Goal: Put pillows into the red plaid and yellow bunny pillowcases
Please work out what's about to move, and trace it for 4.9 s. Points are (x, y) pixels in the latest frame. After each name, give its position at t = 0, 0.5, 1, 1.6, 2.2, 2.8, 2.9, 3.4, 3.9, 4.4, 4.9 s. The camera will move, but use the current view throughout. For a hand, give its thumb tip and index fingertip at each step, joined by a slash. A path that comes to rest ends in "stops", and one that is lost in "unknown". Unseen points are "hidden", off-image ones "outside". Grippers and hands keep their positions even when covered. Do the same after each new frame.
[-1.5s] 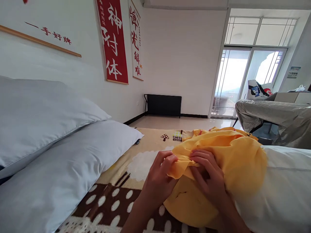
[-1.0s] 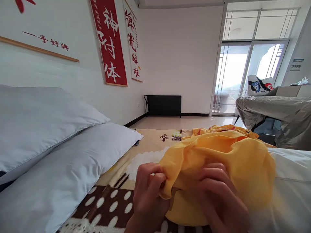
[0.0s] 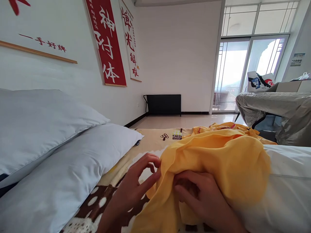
white pillow: (287, 191) (285, 191) (287, 191) (288, 192) (289, 193) (297, 192) (296, 194) (294, 194) (297, 196) (289, 194) (287, 194)
left hand: (157, 172)/(160, 169) (174, 177)/(181, 177) (167, 177)/(167, 182) (169, 170)/(168, 175) (168, 165)/(166, 168) (167, 157)/(164, 159) (161, 162)/(159, 159) (162, 187)/(171, 178) (166, 182)/(169, 185) (166, 166)/(161, 177) (165, 183)/(167, 184)
right hand: (177, 189)/(173, 186) (183, 178)/(184, 183) (184, 190)/(190, 196) (187, 186)/(190, 191) (186, 179)/(184, 173) (181, 193)/(180, 194) (184, 186)/(183, 179) (184, 180)/(182, 186) (193, 186)/(191, 189) (174, 188)/(175, 178) (187, 178)/(187, 181)

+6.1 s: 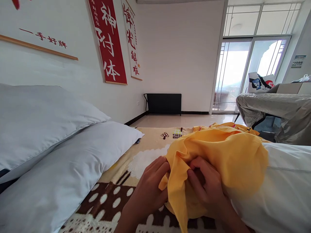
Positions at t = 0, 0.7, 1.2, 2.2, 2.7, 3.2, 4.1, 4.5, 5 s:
right hand: (190, 170)/(191, 176) (175, 181)/(177, 182) (178, 182)/(185, 192) (186, 179)/(184, 188) (185, 178)/(184, 187) (184, 176)/(187, 186) (181, 182)/(179, 183) (180, 182)/(180, 187) (181, 180)/(188, 185)

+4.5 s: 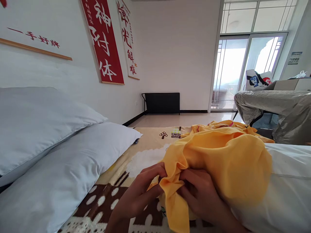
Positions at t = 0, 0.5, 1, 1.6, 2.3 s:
yellow bunny pillowcase: (216, 160) (215, 161) (216, 160) (213, 161) (192, 157)
white pillow: (284, 191) (283, 193) (284, 191) (281, 191) (278, 186)
left hand: (165, 184)/(165, 188) (169, 184)/(175, 184) (167, 188)/(178, 180) (164, 174)/(168, 177) (147, 156)/(143, 156)
right hand: (178, 184)/(179, 190) (180, 183)/(187, 188) (181, 178)/(185, 185) (181, 174)/(176, 174) (182, 177)/(179, 180)

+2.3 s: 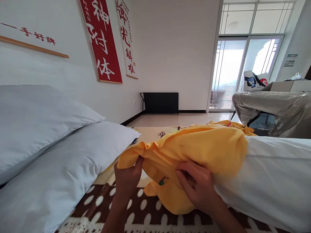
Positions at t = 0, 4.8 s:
yellow bunny pillowcase: (190, 155) (150, 181)
white pillow: (270, 181) (244, 175)
right hand: (179, 174)/(177, 177) (206, 129)/(200, 124)

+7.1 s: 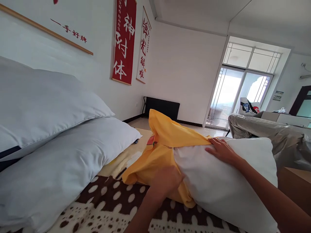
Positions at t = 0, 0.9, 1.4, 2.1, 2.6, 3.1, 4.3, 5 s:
yellow bunny pillowcase: (160, 149) (160, 143) (147, 160) (155, 153) (156, 153) (162, 154) (158, 161) (158, 175)
white pillow: (226, 181) (225, 184) (208, 191) (212, 193) (217, 187) (218, 187) (217, 185) (221, 188)
left hand: (184, 172)/(177, 181) (172, 159)/(176, 157) (167, 167)/(170, 162) (173, 164)/(170, 165) (170, 165)/(171, 164) (174, 170)/(173, 174) (190, 200)/(188, 205) (134, 152)/(125, 152)
right hand: (207, 147)/(208, 143) (209, 136)/(208, 135) (185, 165)/(183, 158) (187, 165)/(183, 154) (182, 197)/(176, 179) (192, 166)/(184, 155) (182, 177)/(179, 176) (184, 211)/(191, 214)

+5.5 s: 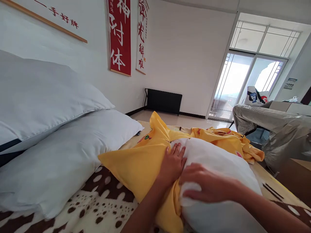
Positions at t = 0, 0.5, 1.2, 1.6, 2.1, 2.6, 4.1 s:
yellow bunny pillowcase: (148, 165) (149, 163) (179, 120) (174, 134) (172, 137) (171, 140) (196, 144)
white pillow: (219, 181) (214, 183) (239, 165) (234, 170) (228, 172) (214, 173) (210, 186)
left hand: (185, 156)/(185, 147) (197, 172)/(192, 157) (193, 166)/(193, 160) (188, 161)/(188, 160) (199, 168)/(193, 166) (188, 160)/(186, 161) (192, 167)/(194, 173)
right hand: (186, 187)/(183, 185) (203, 146)/(207, 152) (206, 179)/(209, 193) (216, 140)/(217, 140) (221, 136)/(214, 121) (202, 141)/(197, 142) (223, 160)/(217, 157)

